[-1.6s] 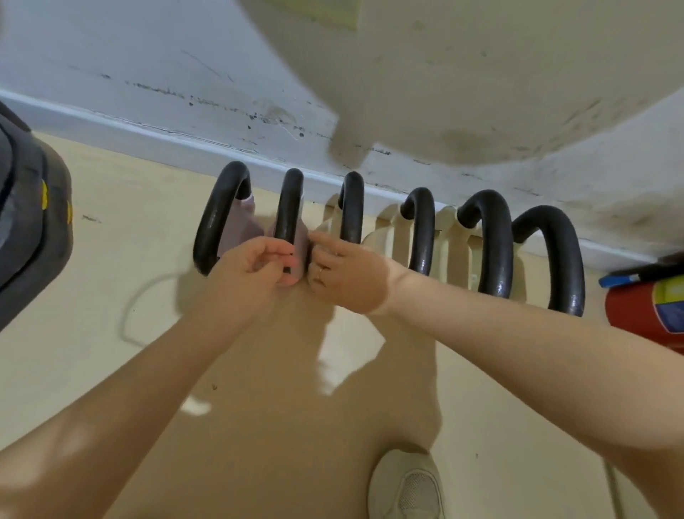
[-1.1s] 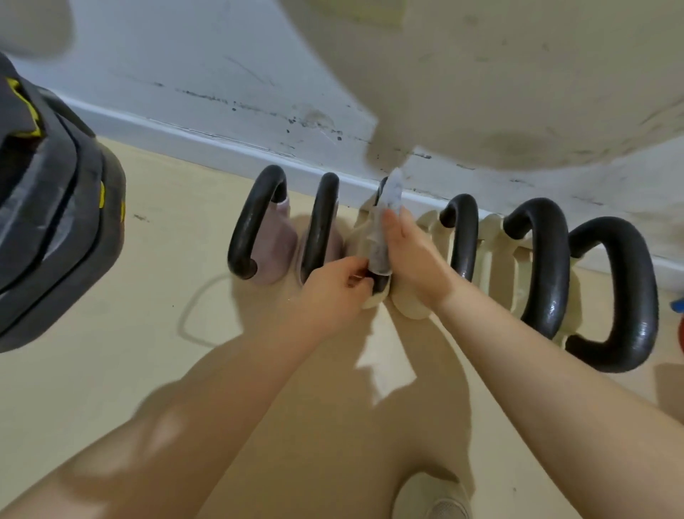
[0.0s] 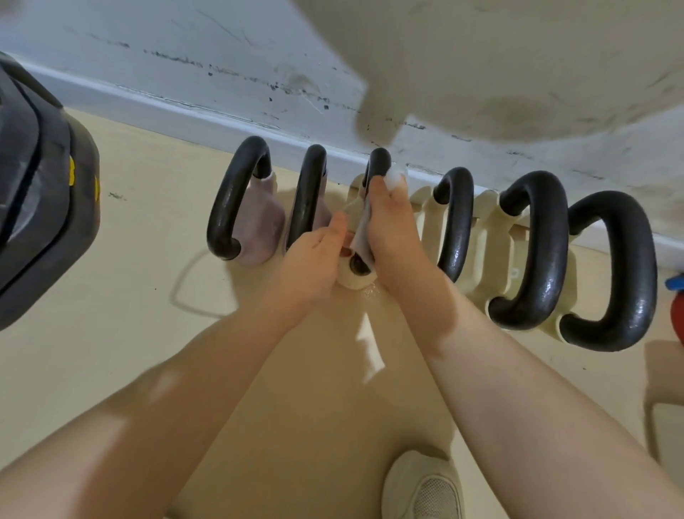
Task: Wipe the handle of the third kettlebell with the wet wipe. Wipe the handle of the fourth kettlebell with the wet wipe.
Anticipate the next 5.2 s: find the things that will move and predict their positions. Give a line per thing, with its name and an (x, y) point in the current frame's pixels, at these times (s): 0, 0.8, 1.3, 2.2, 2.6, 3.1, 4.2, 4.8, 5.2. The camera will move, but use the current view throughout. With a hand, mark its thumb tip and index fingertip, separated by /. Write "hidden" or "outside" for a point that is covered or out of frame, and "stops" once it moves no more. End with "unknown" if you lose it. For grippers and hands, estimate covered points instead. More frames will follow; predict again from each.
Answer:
white wet wipe: (372, 219) (519, 227) (454, 198) (466, 167) (443, 172) hidden (444, 178) (449, 246) (453, 249)
left hand: (344, 210)/(367, 235) (421, 226)/(405, 196) (454, 243)/(454, 237) (465, 243)/(458, 218) (459, 245)/(459, 195) (458, 243)/(450, 249) (456, 245)/(459, 243) (445, 256)/(446, 243) (441, 238)/(471, 252)
right hand: (375, 180)/(369, 180) (532, 213)/(495, 222) (452, 181)/(429, 202) (457, 178)/(447, 179) (446, 170)/(440, 182) (430, 186)/(431, 205) (447, 161)/(434, 185) (424, 263)/(417, 265) (477, 248)/(484, 235)

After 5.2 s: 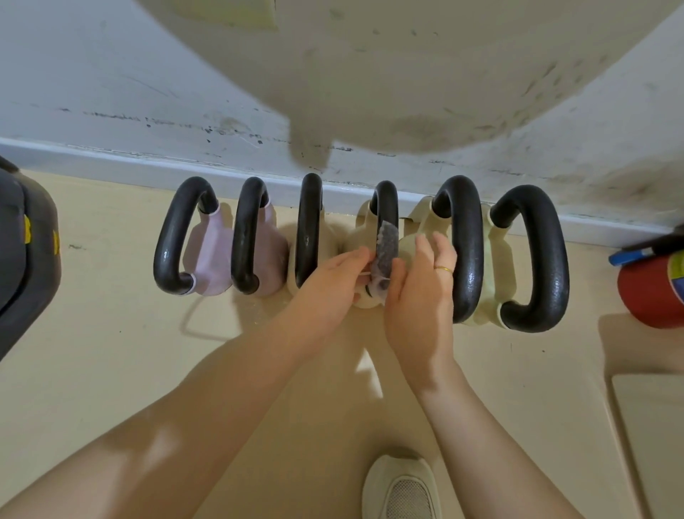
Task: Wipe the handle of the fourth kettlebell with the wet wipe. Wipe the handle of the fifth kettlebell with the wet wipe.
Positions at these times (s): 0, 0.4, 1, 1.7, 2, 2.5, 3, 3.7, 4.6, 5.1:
white wet wipe: (384, 257) (369, 224) (374, 257) (378, 251) (377, 237) (381, 290) (347, 267) (386, 235) (577, 157) (459, 219)
left hand: (366, 248)/(392, 258) (351, 214)/(377, 235) (346, 213)/(365, 213) (362, 228)/(395, 245) (365, 212)/(387, 242) (348, 224)/(374, 247) (333, 221)/(366, 238) (331, 228)/(344, 241) (401, 258)/(385, 219) (473, 259)/(461, 242)
right hand: (400, 254)/(412, 240) (382, 194)/(373, 211) (330, 291)/(342, 259) (389, 242)/(373, 247) (380, 224)/(369, 239) (366, 289)/(395, 248) (359, 260)/(353, 233) (381, 275)/(391, 279) (605, 165)/(588, 146) (474, 206)/(481, 184)

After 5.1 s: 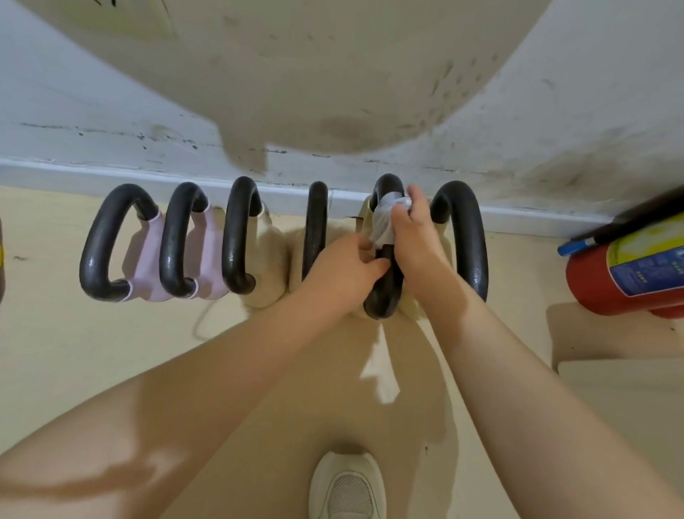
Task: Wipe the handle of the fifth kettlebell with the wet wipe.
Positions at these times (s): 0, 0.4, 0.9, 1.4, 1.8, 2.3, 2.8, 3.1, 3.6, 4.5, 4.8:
white wet wipe: (388, 216) (385, 213) (382, 187) (387, 182) (387, 168) (368, 220) (374, 189) (373, 193) (386, 228) (379, 299) (398, 270)
left hand: (390, 255)/(384, 239) (407, 256)/(402, 217) (410, 255)/(383, 225) (413, 253)/(393, 233) (414, 256)/(398, 241) (409, 253)/(386, 246) (407, 251)/(391, 246) (410, 250)/(398, 247) (401, 294)/(391, 271) (364, 259)/(385, 257) (343, 229)/(378, 244)
right hand: (397, 203)/(408, 182) (394, 216)/(392, 200) (387, 190)/(378, 195) (391, 183)/(374, 210) (379, 169)/(374, 188) (344, 190)/(379, 203) (382, 180)/(370, 165) (379, 195)/(402, 180) (373, 237)/(384, 227) (364, 306)/(386, 279) (392, 266)/(416, 214)

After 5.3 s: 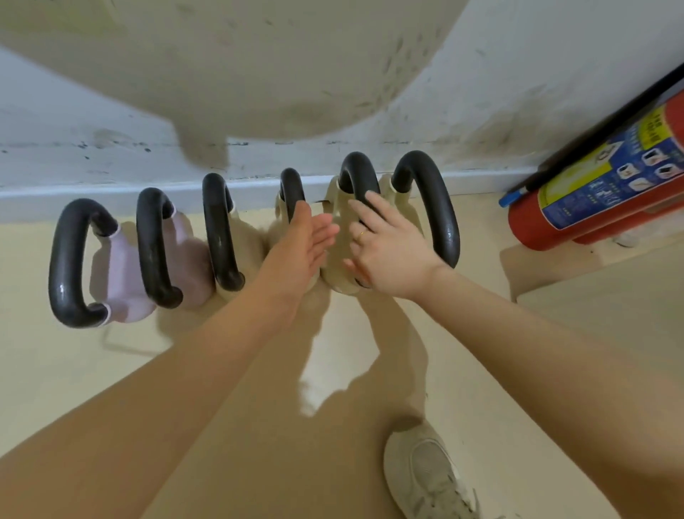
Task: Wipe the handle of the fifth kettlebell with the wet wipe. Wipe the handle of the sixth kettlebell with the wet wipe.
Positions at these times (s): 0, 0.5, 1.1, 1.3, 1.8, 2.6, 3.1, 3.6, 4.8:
white wet wipe: (380, 241) (373, 247) (423, 225) (434, 220) (451, 227) (419, 184) (404, 181) (408, 173) (406, 184)
left hand: (302, 203)/(333, 215) (353, 221)/(381, 232) (418, 219)/(400, 209) (437, 228)/(419, 213) (446, 205)/(448, 205) (453, 205)/(443, 208) (450, 206)/(440, 217) (449, 205)/(446, 216) (447, 204)/(438, 216)
right hand: (356, 266)/(372, 258) (370, 257)/(384, 216) (414, 237)/(420, 254) (416, 233)/(413, 240) (446, 206)/(443, 213) (426, 173)/(419, 191) (405, 168)/(412, 168) (421, 158)/(406, 151) (400, 168)/(419, 173)

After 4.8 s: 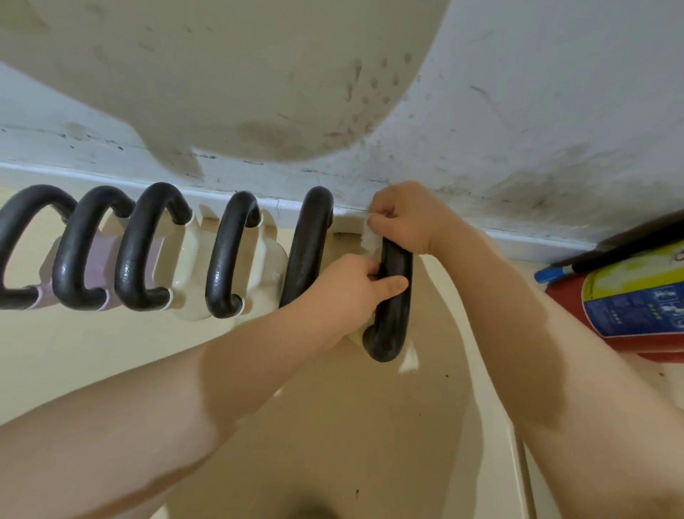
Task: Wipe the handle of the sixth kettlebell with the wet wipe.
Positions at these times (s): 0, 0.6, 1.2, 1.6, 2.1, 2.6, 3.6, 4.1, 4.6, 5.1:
white wet wipe: (372, 235) (386, 219) (380, 311) (373, 353) (381, 250) (380, 278) (377, 340) (380, 333) (381, 357) (386, 344)
left hand: (405, 274)/(399, 284) (407, 274)/(407, 282) (367, 248)/(372, 246) (381, 269)/(393, 258) (362, 227)/(388, 241) (317, 231)/(351, 230) (374, 300)/(386, 282) (388, 299)/(406, 337) (394, 302)/(405, 304) (383, 295)/(397, 298)
right hand: (370, 215)/(390, 226) (392, 197)/(386, 219) (374, 308)/(375, 331) (357, 340)/(370, 328) (380, 249)/(368, 235) (359, 309)/(371, 310) (378, 319)/(363, 331) (370, 314)/(376, 324) (344, 348)/(361, 315) (395, 337)/(378, 337)

